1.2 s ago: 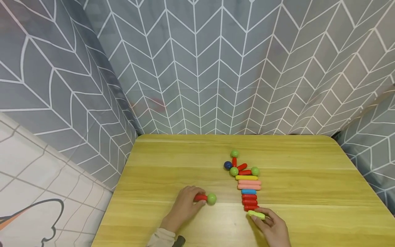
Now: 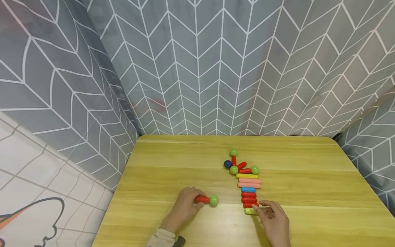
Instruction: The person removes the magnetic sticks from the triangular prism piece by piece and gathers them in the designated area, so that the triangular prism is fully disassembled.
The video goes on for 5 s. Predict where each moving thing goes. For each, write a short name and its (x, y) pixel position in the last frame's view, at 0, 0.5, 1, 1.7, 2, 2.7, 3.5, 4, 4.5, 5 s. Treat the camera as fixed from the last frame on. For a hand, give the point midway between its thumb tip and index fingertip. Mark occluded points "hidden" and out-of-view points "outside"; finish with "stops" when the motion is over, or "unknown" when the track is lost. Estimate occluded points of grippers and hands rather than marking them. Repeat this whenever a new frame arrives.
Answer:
green magnetic ball: (214, 201) (215, 202) (215, 201) (217, 198) (230, 182) (255, 160) (250, 163) stops
right hand: (254, 205) (220, 202) (209, 202) (211, 197) (226, 183) (253, 158) (248, 161) (252, 159) (213, 194) (201, 205)

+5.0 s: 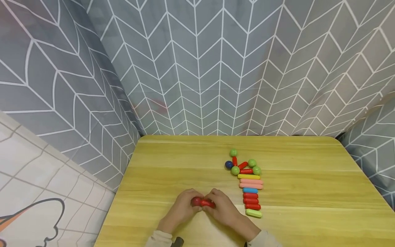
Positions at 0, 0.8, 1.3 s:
short red magnetic stick: (207, 203) (216, 201) (244, 216)
dark red magnetic ball: (196, 201) (197, 200) (212, 194)
left hand: (202, 205) (203, 204) (216, 197)
right hand: (202, 206) (211, 204) (238, 220)

